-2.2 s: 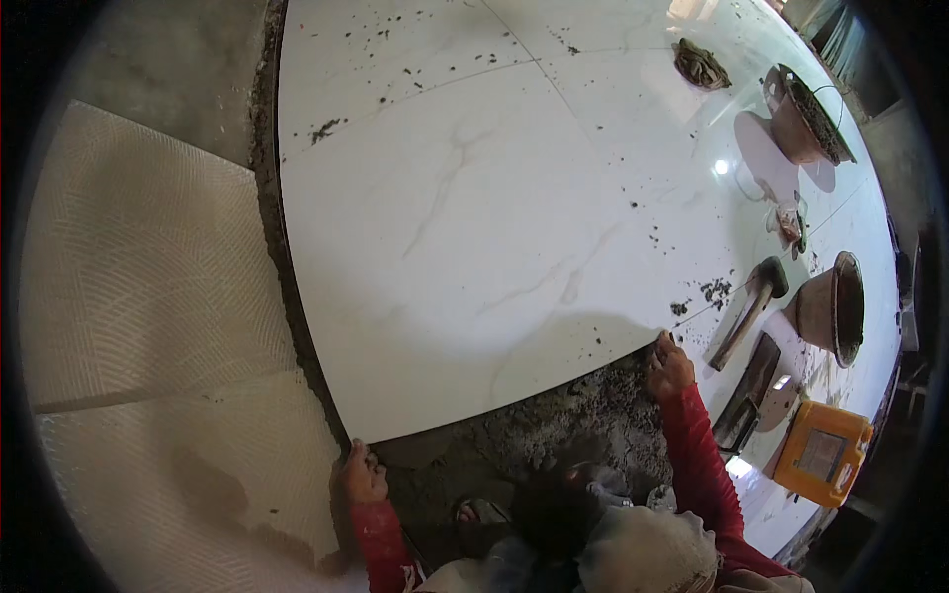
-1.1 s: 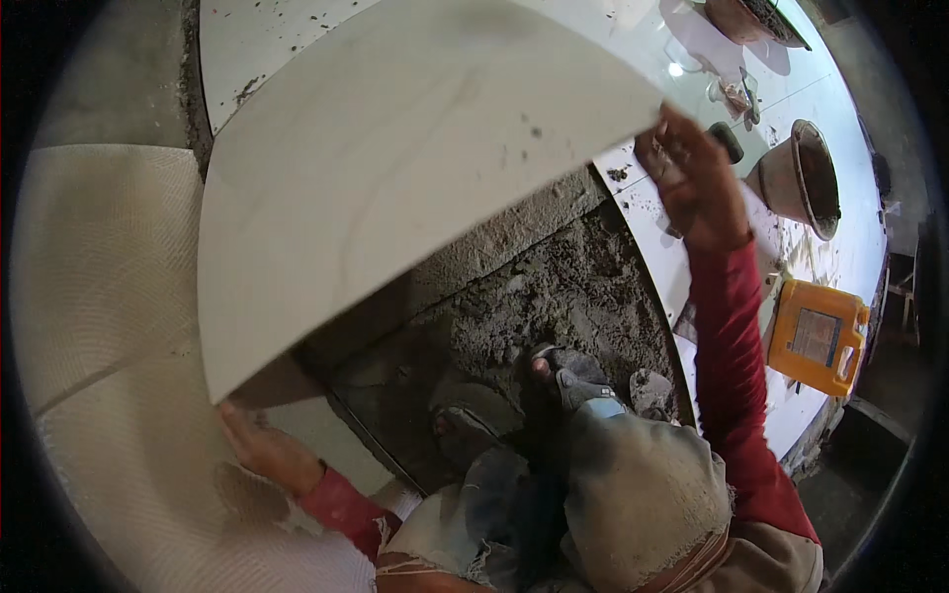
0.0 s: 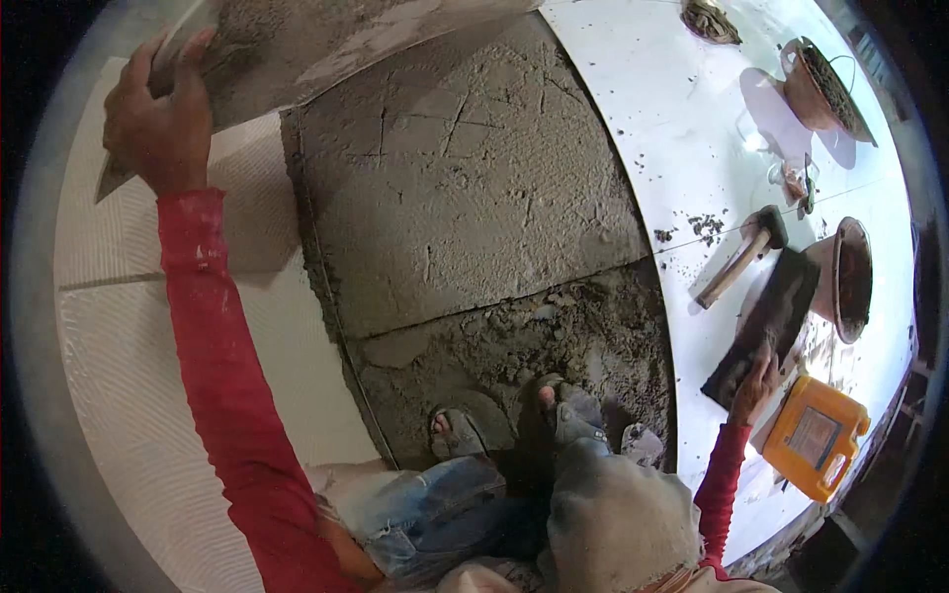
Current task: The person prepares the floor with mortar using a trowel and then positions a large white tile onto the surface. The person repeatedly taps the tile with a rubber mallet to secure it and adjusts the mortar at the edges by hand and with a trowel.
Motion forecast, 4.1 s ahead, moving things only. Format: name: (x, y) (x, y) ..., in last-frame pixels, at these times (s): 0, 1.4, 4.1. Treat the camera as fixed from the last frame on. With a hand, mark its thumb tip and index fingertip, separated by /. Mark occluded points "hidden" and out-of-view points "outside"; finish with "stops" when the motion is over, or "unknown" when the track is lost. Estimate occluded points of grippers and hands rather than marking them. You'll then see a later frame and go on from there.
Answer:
large white marbled tile: (319, 42) (281, 92) (256, 112)
rectangular steel trowel: (764, 329) (569, 78) (538, 117)
left hand: (206, 41)/(160, 41) (225, 35)/(180, 47) (205, 41)/(164, 57)
right hand: (756, 344)/(754, 337) (548, 97)/(568, 106) (529, 156)/(548, 163)

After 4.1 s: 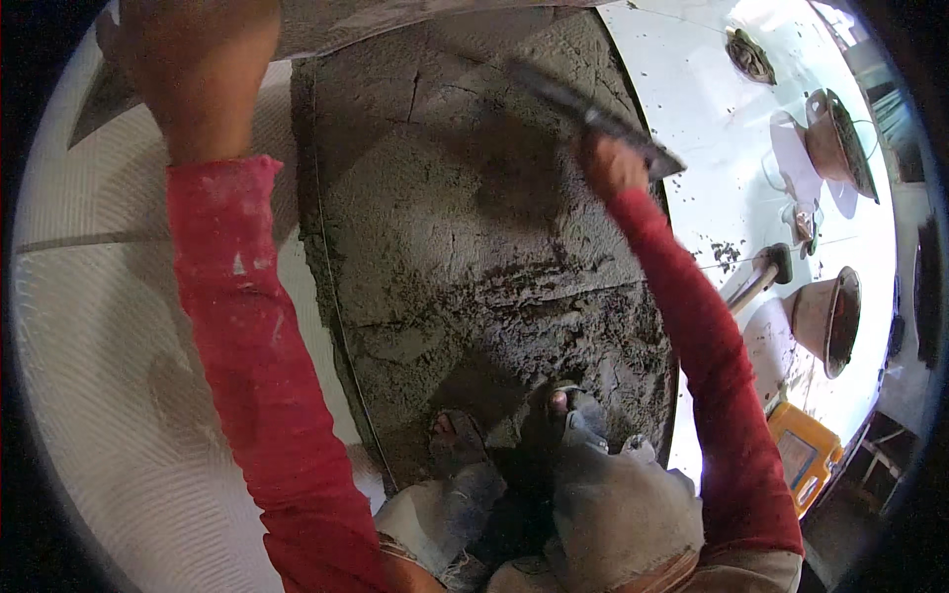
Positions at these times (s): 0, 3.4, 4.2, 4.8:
large white marbled tile: (326, 21) (300, 26) (318, 38) outside
rectangular steel trowel: (593, 116) (560, 218) (506, 249) (434, 319)
right hand: (577, 153)/(591, 164) (575, 250)/(592, 253) (515, 286)/(520, 290) (449, 331)/(462, 333)

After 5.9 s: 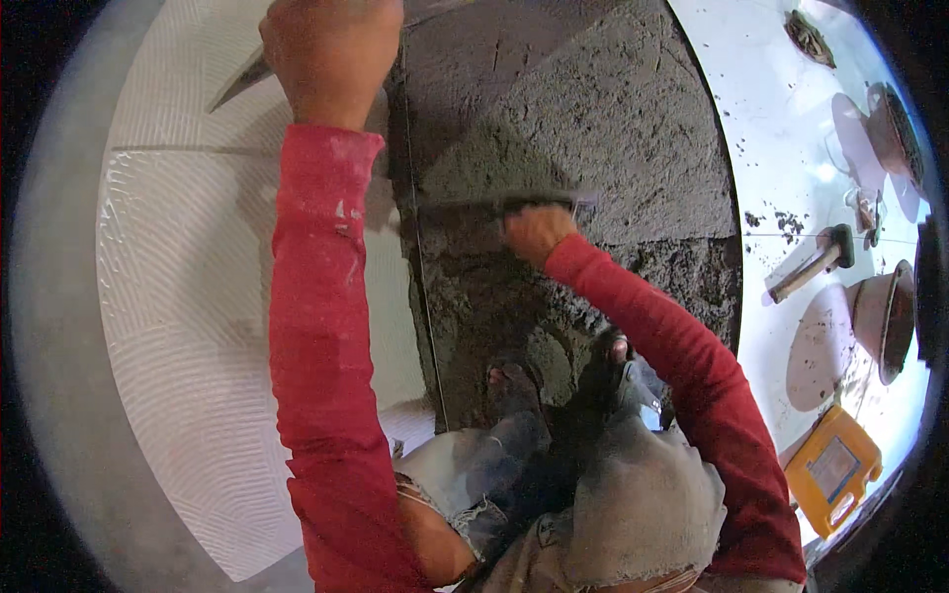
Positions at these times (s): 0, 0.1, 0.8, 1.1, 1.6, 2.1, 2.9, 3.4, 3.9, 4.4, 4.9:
large white marbled tile: (249, 71) (415, 0) (577, 37) (568, 73) (547, 95) (589, 113) (574, 113) (590, 112) (586, 115) (547, 104) (547, 104)
rectangular steel trowel: (504, 203) (488, 252) (669, 264) (595, 236) (558, 256) (621, 278) (777, 333) stops
rubber mallet with wooden handle: (816, 261) (816, 261) (816, 261) (816, 261) (816, 261) (816, 261) (816, 261) (816, 261) (816, 261) (833, 240) (804, 48)
left hand: outside outside (453, 93)/(440, 65) (467, 141)/(472, 119) (470, 174)/(481, 150) (493, 206)/(506, 188) (495, 208)/(471, 176) (404, 190)/(395, 188) (405, 189)/(402, 188) (482, 184)/(448, 155) (536, 187)/(489, 144)
right hand: (510, 246)/(522, 251) (510, 267)/(521, 268) (623, 277)/(640, 283) (590, 255)/(600, 248) (584, 271)/(600, 275) (619, 312)/(629, 307) (784, 359)/(798, 358) (661, 192)/(678, 176) (691, 193)/(699, 184) (818, 255)/(814, 261) (799, 136)/(799, 122)

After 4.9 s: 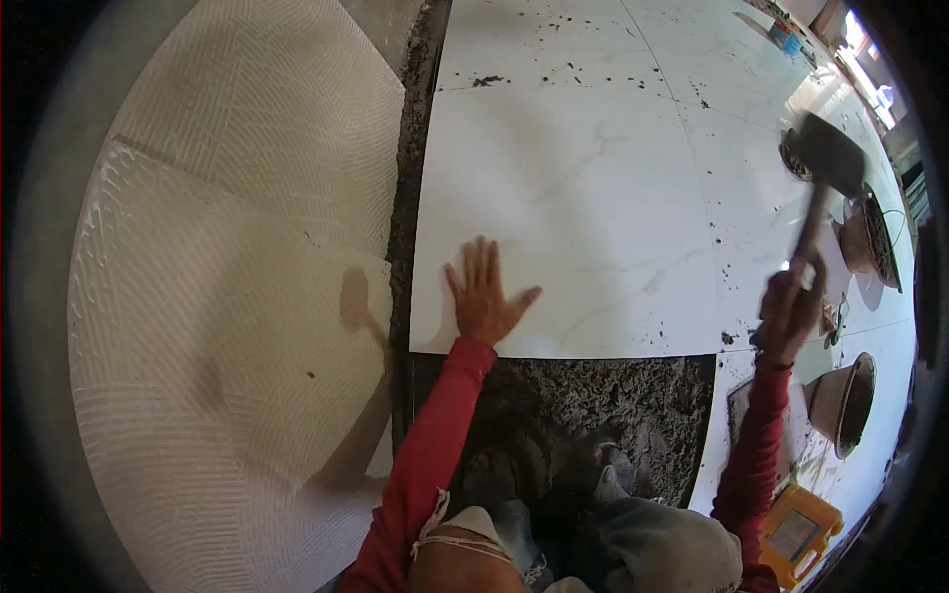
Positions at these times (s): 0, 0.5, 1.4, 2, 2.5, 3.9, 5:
rubber mallet with wooden handle: (819, 200) (683, 235) (600, 191) (588, 176) (638, 198) (575, 131) (674, 152)
left hand: (547, 295)/(510, 244) (539, 279)/(499, 235) (529, 288)/(488, 245) (513, 271)/(476, 234) (560, 273)/(535, 229) (567, 273)/(535, 228) (551, 273)/(526, 230)
right hand: (795, 278)/(796, 263) (647, 289)/(659, 284) (611, 266)/(626, 268) (607, 247)/(620, 250) (641, 246)/(654, 249) (573, 185)/(587, 190) (662, 226)/(673, 235)

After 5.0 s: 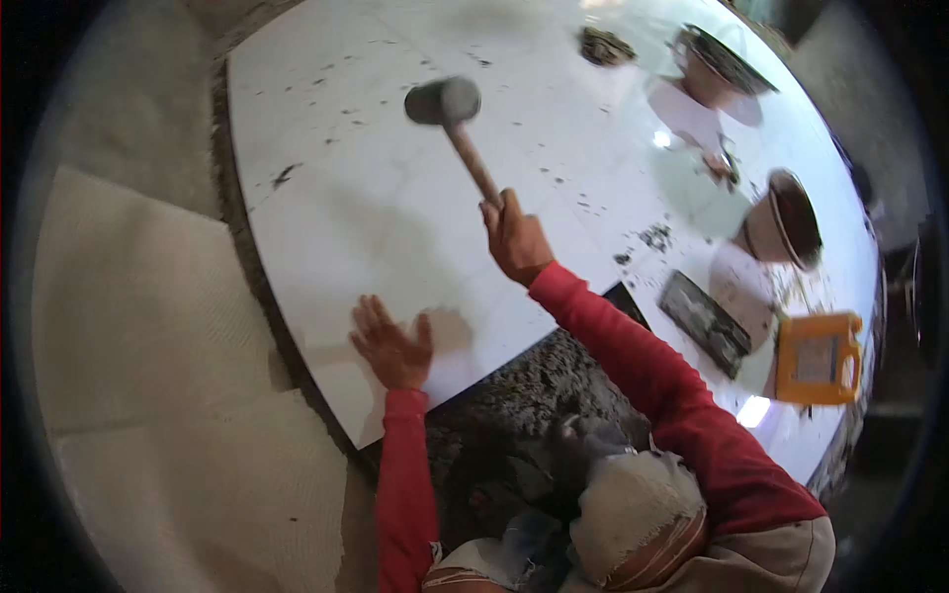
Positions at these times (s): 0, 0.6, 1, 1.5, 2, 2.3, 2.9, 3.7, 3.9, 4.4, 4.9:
rubber mallet with wooden handle: (460, 138) (526, 255) (494, 254) (478, 274) (530, 193) (539, 176) (533, 232) (598, 138) (473, 183) (505, 236) (372, 182)
left hand: (423, 315)/(377, 295) (427, 311)/(383, 290) (381, 406)/(356, 395) (372, 471)/(366, 472) (393, 373)/(358, 366) (349, 399)/(325, 399) (373, 457)/(369, 459) (398, 334)/(365, 318) (394, 340)/(361, 323) unknown
right hand: (487, 212)/(506, 211) (546, 304)/(561, 299) (541, 313)/(538, 291) (529, 317)/(536, 296) (529, 290)/(529, 286) (546, 283)/(546, 282) (570, 308)/(568, 309) (568, 247)/(554, 238) (515, 260)/(526, 256) (512, 287)/(518, 280) (425, 251)/(443, 251)

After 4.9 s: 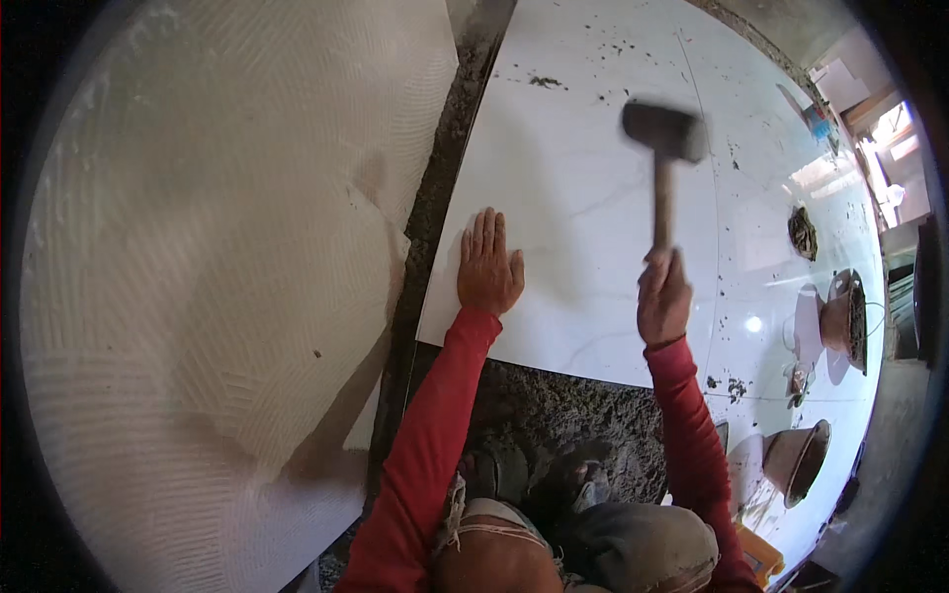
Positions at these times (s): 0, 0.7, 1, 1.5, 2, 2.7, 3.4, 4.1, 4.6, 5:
rubber mallet with wooden handle: (663, 170) (654, 143) (648, 130) (616, 138) (668, 152) (639, 173) (681, 157) (622, 234) (628, 340) (596, 302)
left hand: (516, 251)/(496, 214) (522, 250)/(503, 211) (523, 247)/(503, 208) (535, 248)/(517, 208) unknown
right hand: (654, 253)/(652, 263) (619, 202)/(620, 209) (614, 195)/(621, 204) (615, 207)/(629, 208) (650, 213)/(656, 224) (639, 227)/(649, 235) (666, 221)/(667, 235) (624, 334)/(638, 335) (630, 400)/(642, 398) (608, 380)/(621, 374)

